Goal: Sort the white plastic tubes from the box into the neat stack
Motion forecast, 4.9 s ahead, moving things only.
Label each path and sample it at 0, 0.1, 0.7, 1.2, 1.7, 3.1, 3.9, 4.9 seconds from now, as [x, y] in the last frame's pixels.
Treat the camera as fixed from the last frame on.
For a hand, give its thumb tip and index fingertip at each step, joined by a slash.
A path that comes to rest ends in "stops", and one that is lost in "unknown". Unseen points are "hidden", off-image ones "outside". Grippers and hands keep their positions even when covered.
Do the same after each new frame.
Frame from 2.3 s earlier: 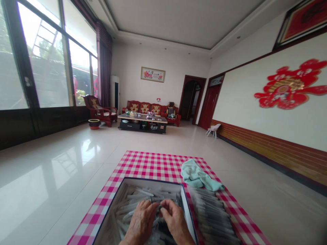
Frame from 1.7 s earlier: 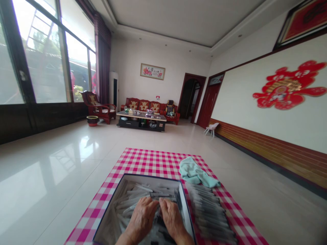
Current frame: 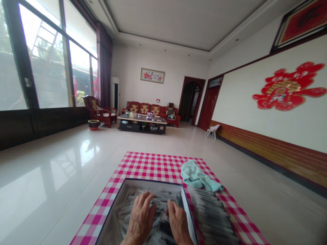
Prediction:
white plastic pen tube: hidden hidden [144, 197] [146, 196] [150, 199] [161, 205] [161, 213] [161, 212]
left hand: [153, 206]/[156, 199] [151, 202]/[153, 203] [148, 196]/[150, 199] [146, 198]/[148, 197] [148, 202]/[151, 198] [157, 210]/[162, 208] [159, 216]/[157, 226] [158, 214]/[156, 223]
right hand: [169, 199]/[166, 214] [171, 198]/[167, 214] [159, 207]/[156, 222] [160, 237]/[152, 237] [159, 233]/[155, 230] [165, 202]/[165, 202] [169, 212]/[165, 214] [164, 206]/[162, 215]

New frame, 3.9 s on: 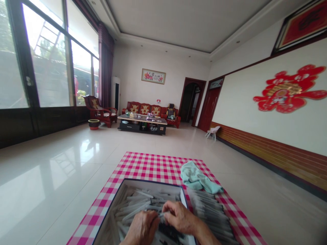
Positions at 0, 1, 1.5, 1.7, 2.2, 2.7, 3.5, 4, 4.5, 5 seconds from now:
white plastic pen tube: [160, 215] [160, 214] [159, 213] [160, 213] [163, 207] [181, 203] [225, 220] [212, 220] [208, 221] hidden
left hand: [157, 217]/[155, 227] [156, 216]/[155, 225] [155, 216]/[155, 223] [154, 216]/[156, 223] [153, 212]/[157, 210] [155, 211]/[156, 197] [151, 209]/[155, 200] [151, 209]/[155, 202] [151, 209]/[154, 202] [145, 207]/[150, 204]
right hand: [167, 214]/[163, 216] [163, 208]/[161, 216] [163, 207]/[164, 218] [163, 207]/[164, 219] [171, 206]/[168, 205] [179, 211]/[171, 210] [227, 216]/[220, 209] [217, 222]/[209, 219] [221, 229]/[209, 219] [182, 209]/[175, 208]

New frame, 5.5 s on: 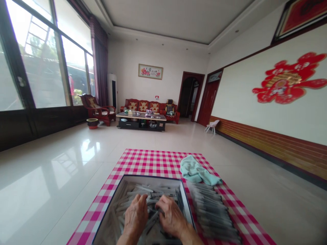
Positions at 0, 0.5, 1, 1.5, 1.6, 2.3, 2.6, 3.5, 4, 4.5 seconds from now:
white plastic pen tube: hidden hidden [144, 199] [144, 199] [140, 200] [139, 201] [139, 202] [151, 201] [147, 200] [147, 206]
thin dark pen refill: hidden hidden hidden hidden [164, 192] [165, 192] [164, 195] [158, 199] hidden hidden
left hand: [142, 200]/[148, 197] [154, 207]/[158, 205] [147, 201]/[150, 195] [148, 201]/[152, 198] [148, 202]/[152, 198] [152, 203]/[155, 201] [155, 203]/[158, 204] [155, 200]/[158, 205] [152, 199]/[154, 197] [151, 205]/[155, 203]
right hand: [163, 213]/[156, 210] [163, 206]/[157, 204] [164, 206]/[158, 208] [162, 202]/[159, 204] [167, 194]/[162, 191] [175, 184]/[176, 184] [174, 184]/[174, 183] [160, 196]/[159, 198] [168, 223]/[161, 226] [170, 235]/[163, 236]

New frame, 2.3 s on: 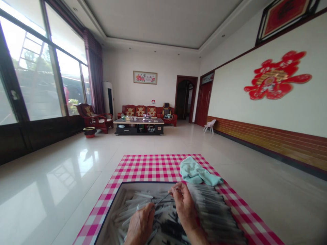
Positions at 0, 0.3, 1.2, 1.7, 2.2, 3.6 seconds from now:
white plastic pen tube: [138, 209] [138, 211] [150, 208] [146, 207] [147, 214] [149, 209]
thin dark pen refill: [164, 197] [163, 200] [157, 205] hidden hidden hidden
small black pen tip: hidden hidden hidden hidden [163, 226] [153, 207]
left hand: [151, 210]/[155, 207] [154, 210]/[158, 210] [154, 207]/[157, 212] [151, 206]/[154, 204] [151, 212]/[155, 210] [149, 211]/[152, 218]
right hand: [174, 187]/[175, 188] [173, 187]/[173, 187] [159, 201]/[158, 204] [169, 230]/[162, 234] [173, 243]/outside [155, 210]/[153, 207]

